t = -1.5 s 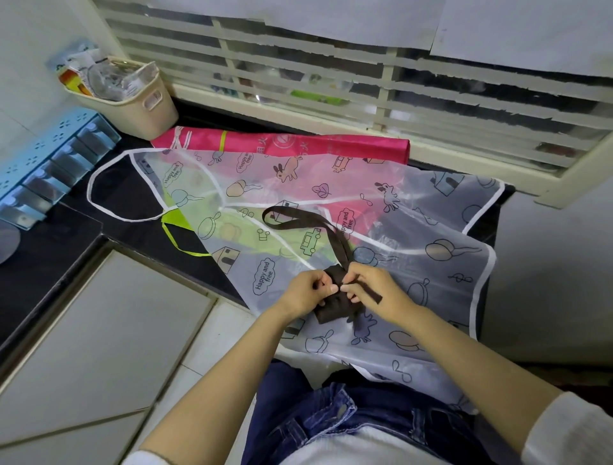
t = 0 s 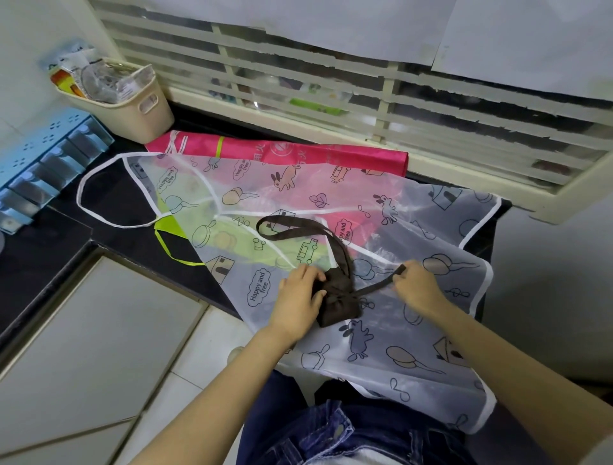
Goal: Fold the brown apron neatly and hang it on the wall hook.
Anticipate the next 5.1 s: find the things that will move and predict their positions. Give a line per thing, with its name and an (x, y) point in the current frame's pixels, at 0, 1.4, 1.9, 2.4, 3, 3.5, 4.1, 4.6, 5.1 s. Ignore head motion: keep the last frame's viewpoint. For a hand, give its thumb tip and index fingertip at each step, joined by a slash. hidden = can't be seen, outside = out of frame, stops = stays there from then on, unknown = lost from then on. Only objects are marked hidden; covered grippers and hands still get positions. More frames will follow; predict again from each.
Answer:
brown apron: (337, 298) (366, 299) (405, 301) (325, 303) (592, 206) (508, 26) hidden hidden hidden
left hand: (321, 287)/(324, 280) (337, 234)/(351, 200) (320, 256)/(307, 261) (390, 194)/(375, 191) outside unknown
right hand: (398, 277)/(398, 278) (327, 254)/(334, 258) (382, 271)/(382, 286) (375, 227)/(371, 237) outside unknown

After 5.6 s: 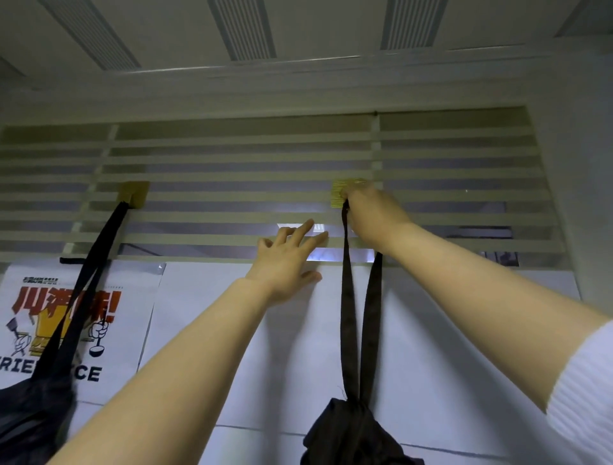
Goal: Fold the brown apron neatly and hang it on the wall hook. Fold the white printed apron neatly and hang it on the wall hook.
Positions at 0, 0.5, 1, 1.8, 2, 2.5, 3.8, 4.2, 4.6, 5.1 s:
brown apron: (352, 439) outside stops
left hand: (320, 267)/(326, 226) (286, 312)/(294, 274) outside/(267, 462) unknown
right hand: (362, 206)/(350, 194) (357, 279)/(359, 246) outside unknown

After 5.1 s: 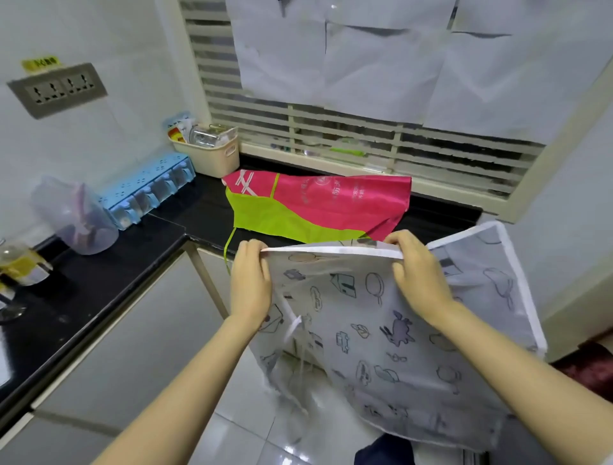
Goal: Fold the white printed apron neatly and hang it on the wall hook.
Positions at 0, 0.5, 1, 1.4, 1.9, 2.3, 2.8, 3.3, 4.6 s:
white translucent printed apron: (374, 331) (365, 354) (340, 316) (345, 241) (363, 110) (360, 42) (326, 140) (316, 215) (334, 224)
left hand: (259, 258)/(268, 258) (302, 308)/(292, 304) (249, 257)/(240, 258) (270, 154)/(277, 155) outside outside (231, 157)/(253, 150) (257, 288)/(272, 265) (384, 205)/(381, 207)
right hand: (397, 263)/(385, 245) (411, 294)/(401, 289) (397, 261)/(407, 241) (461, 137)/(445, 131) outside outside (404, 148)/(375, 135) (374, 283)/(365, 258) (413, 177)/(415, 181)

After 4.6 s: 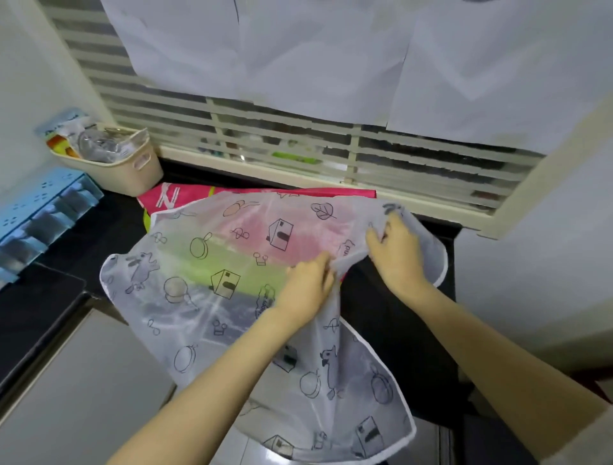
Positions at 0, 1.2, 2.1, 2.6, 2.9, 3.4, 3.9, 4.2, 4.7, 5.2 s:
white translucent printed apron: (263, 302) (274, 308) (338, 300) (329, 294) (319, 286) (301, 281) (301, 269) (305, 274) (296, 321) (310, 335)
left hand: (334, 265)/(330, 266) (326, 290)/(321, 286) (394, 310)/(393, 293) (293, 292)/(299, 268) (283, 249)/(289, 238) (303, 226)/(299, 205) (331, 215)/(340, 201) (297, 198)/(300, 200) (264, 292)/(269, 281) (273, 282)/(291, 264)
right hand: (371, 224)/(374, 229) (399, 327)/(407, 336) (428, 318)/(407, 287) (385, 281)/(374, 273) (360, 235)/(353, 222) (355, 229)/(367, 204) (346, 222)/(348, 214) (364, 210)/(373, 206) (362, 311)/(358, 295) (381, 324)/(382, 285)

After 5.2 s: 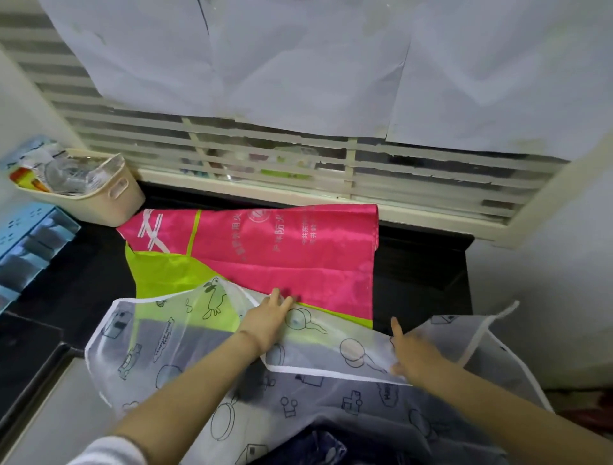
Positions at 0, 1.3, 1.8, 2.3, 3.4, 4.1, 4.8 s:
white translucent printed apron: (316, 379) (307, 303) (314, 297) (318, 326) (329, 349) (329, 307) (318, 304)
left hand: (271, 319)/(289, 296) (301, 256)/(315, 228) (295, 243)/(321, 223) (303, 241)/(316, 233) (276, 273)/(282, 255) (266, 283)/(259, 236) (246, 256)/(226, 241)
right hand: (395, 360)/(392, 313) (387, 281)/(392, 235) (425, 238)/(424, 224) (436, 280)/(438, 262) (351, 309)/(350, 286) (390, 239)/(388, 234) (260, 301)/(258, 283)

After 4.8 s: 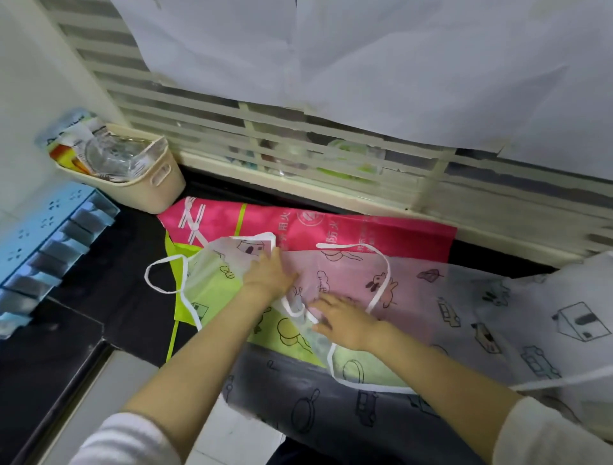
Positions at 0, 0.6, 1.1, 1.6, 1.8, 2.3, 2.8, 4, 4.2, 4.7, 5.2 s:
white translucent printed apron: (378, 336) (366, 344) (345, 334) (346, 338) (343, 337) (339, 336) (337, 330) (353, 332) (359, 333) (376, 345) (389, 370)
left hand: (299, 270)/(276, 248) (265, 300)/(270, 288) (209, 253)/(219, 258) (251, 330)/(245, 328) (264, 347)/(260, 340) (229, 286)/(244, 253) (203, 226)/(202, 234) (239, 292)/(253, 282) (227, 311)/(245, 297) (240, 348)/(251, 336) (320, 394)/(338, 374)
right hand: (313, 324)/(309, 300) (316, 265)/(309, 244) (330, 235)/(332, 234) (275, 253)/(281, 260) (248, 277)/(264, 287) (247, 259)/(244, 257) (257, 223)/(258, 223) (306, 332)/(311, 311) (311, 359)/(306, 352) (302, 374)/(292, 360) (431, 425)/(417, 373)

